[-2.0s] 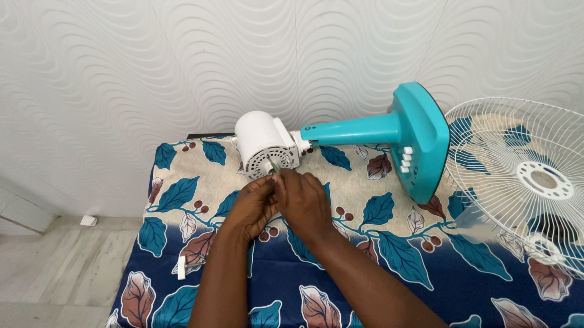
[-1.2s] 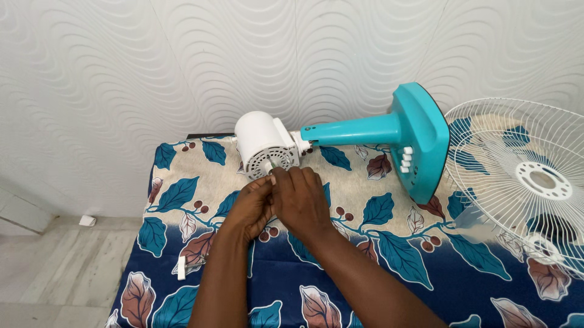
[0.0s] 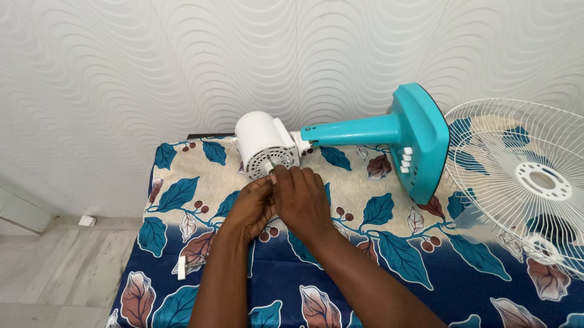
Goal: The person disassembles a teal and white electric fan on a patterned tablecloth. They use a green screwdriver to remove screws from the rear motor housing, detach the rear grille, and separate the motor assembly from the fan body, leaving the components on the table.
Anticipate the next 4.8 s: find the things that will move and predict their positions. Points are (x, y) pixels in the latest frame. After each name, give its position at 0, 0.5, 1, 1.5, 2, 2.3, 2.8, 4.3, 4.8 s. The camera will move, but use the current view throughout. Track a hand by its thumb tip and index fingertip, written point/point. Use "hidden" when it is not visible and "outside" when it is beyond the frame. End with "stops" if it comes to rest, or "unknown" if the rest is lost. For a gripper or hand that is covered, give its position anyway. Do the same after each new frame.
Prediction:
green screwdriver: (273, 165) (275, 169) (277, 168) (275, 170) (273, 165) (275, 168) (280, 176) stops
left hand: (274, 177)/(285, 178) (273, 176)/(285, 178) (277, 177)/(286, 176) (272, 177)/(284, 178) (273, 177)/(283, 178) (273, 178)/(283, 179) (271, 177)/(284, 181) (268, 165)/(276, 173) (268, 170)/(271, 181)
right hand: (277, 184)/(277, 167) (274, 194)/(268, 169) (280, 184)/(281, 161) (274, 192)/(267, 171) (277, 183)/(279, 165) (278, 193)/(271, 169) (274, 192)/(268, 170) (274, 185)/(288, 186) (273, 179)/(290, 192)

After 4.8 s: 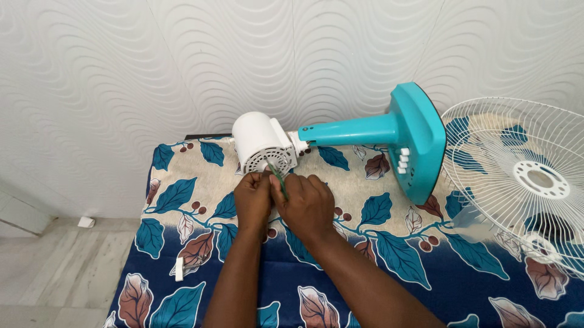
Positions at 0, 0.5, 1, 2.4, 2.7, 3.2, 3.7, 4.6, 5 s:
left hand: (267, 169)/(271, 181) (269, 177)/(270, 178) (271, 177)/(270, 179) (261, 163)/(273, 176) (269, 162)/(274, 180) (268, 166)/(270, 178) (265, 165)/(275, 171) stops
right hand: (272, 178)/(289, 192) (269, 185)/(280, 183) (272, 186)/(276, 174) (275, 190)/(269, 167) (270, 196)/(260, 177) (271, 185)/(279, 171) (269, 182)/(282, 187) (277, 189)/(275, 178) (275, 190)/(272, 174)

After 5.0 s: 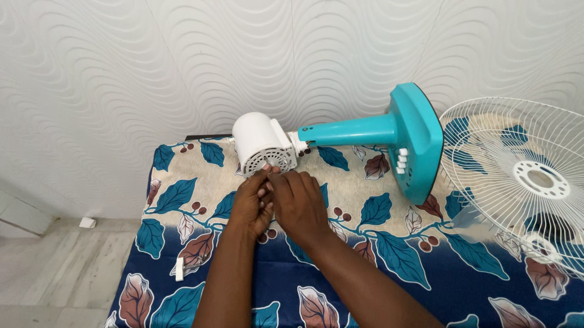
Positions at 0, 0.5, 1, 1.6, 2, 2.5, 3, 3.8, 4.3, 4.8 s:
left hand: (265, 165)/(276, 170) (263, 164)/(272, 174) (278, 177)/(270, 187) (281, 182)/(273, 185) (279, 175)/(273, 185) (268, 172)/(260, 164) (273, 173)/(263, 167) (277, 178)/(275, 161) (290, 182)/(275, 170) (282, 179)/(281, 166)
right hand: (274, 190)/(271, 175) (279, 184)/(279, 167) (281, 174)/(286, 164) (278, 187)/(273, 166) (276, 173)/(280, 156) (271, 171)/(270, 158) (278, 176)/(275, 154) (273, 176)/(271, 161) (270, 178)/(272, 163) (275, 173)/(270, 158)

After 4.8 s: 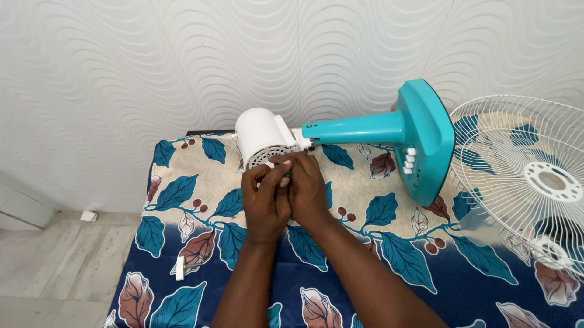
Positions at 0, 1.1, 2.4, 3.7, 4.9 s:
green screwdriver: (286, 172) (295, 170) (309, 160) hidden (320, 160)
left hand: (287, 178)/(286, 164) (253, 160)/(248, 157) (262, 161)/(247, 161) (265, 164)/(250, 160) (257, 159)/(248, 169)
right hand: (280, 172)/(274, 156) (279, 167)/(288, 161) (291, 162)/(299, 140) (286, 172)/(296, 147) (293, 164)/(309, 159)

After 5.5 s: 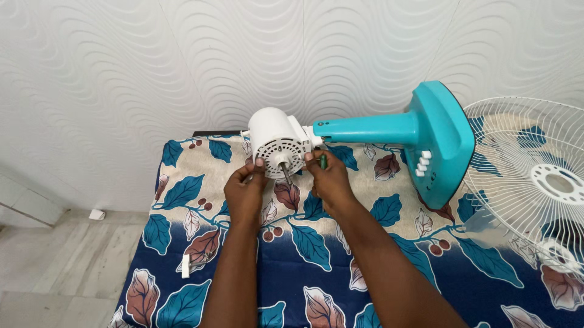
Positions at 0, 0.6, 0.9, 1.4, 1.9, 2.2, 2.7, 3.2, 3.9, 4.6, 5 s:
green screwdriver: (323, 161) (319, 161) (318, 160) (318, 163) (318, 163) (318, 165) (319, 167) (322, 169) (327, 173) (327, 176) (330, 177)
round white vented motor cover: (281, 159) (280, 156) (281, 155) (279, 157) (281, 157) (281, 166) (283, 168) (284, 170) (287, 175) (289, 178) (292, 184)
left hand: (261, 161)/(259, 167) (260, 159)/(262, 170) (260, 158)/(263, 172) (271, 163)/(262, 170) (271, 163)/(264, 172) (270, 164)/(254, 163) (271, 167)/(260, 167) (251, 159)/(256, 161) (252, 160)/(261, 158) (258, 158)/(255, 159) (258, 155)/(257, 160)
right hand: (307, 154)/(307, 162) (308, 151)/(308, 159) (307, 150)/(304, 161) (306, 153)/(303, 164) (305, 155)/(303, 162) (302, 159)/(304, 165) (303, 163)/(304, 167) (304, 165)/(306, 170) (309, 175)/(313, 180) (308, 181)/(308, 179) (314, 187)/(314, 183)

